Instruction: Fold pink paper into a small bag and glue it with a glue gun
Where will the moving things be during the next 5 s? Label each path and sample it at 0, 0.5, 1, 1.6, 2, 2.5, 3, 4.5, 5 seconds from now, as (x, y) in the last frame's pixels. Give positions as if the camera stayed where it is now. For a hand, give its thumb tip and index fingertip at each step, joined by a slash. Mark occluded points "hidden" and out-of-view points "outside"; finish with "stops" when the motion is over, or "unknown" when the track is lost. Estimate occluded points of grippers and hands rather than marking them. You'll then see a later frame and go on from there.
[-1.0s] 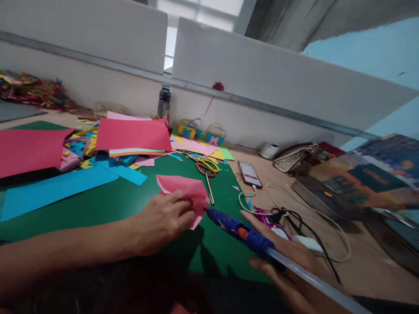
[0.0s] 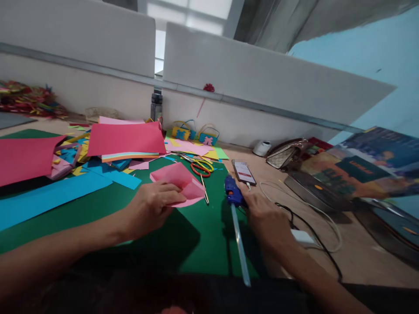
folded pink paper bag: (179, 183) (191, 194) (193, 203) (194, 213) (196, 213) (199, 213) (198, 205) (197, 220) (198, 224)
blue hot glue gun: (233, 194) (223, 203) (226, 219) stops
left hand: (175, 198)/(185, 202) (187, 208)/(190, 214) (187, 216)/(189, 224) (191, 219)/(186, 222) (192, 221)/(188, 222) (195, 216)/(182, 217) (194, 210)/(180, 210) (196, 218)/(181, 219) (197, 219)/(183, 217)
right hand: (252, 204)/(238, 184) (230, 208)/(224, 197) (208, 201)/(194, 204) (204, 206)/(208, 218) (201, 204)/(199, 221) (202, 195)/(191, 201) (205, 222)/(209, 192) (201, 202)/(193, 211) (200, 205)/(208, 213)

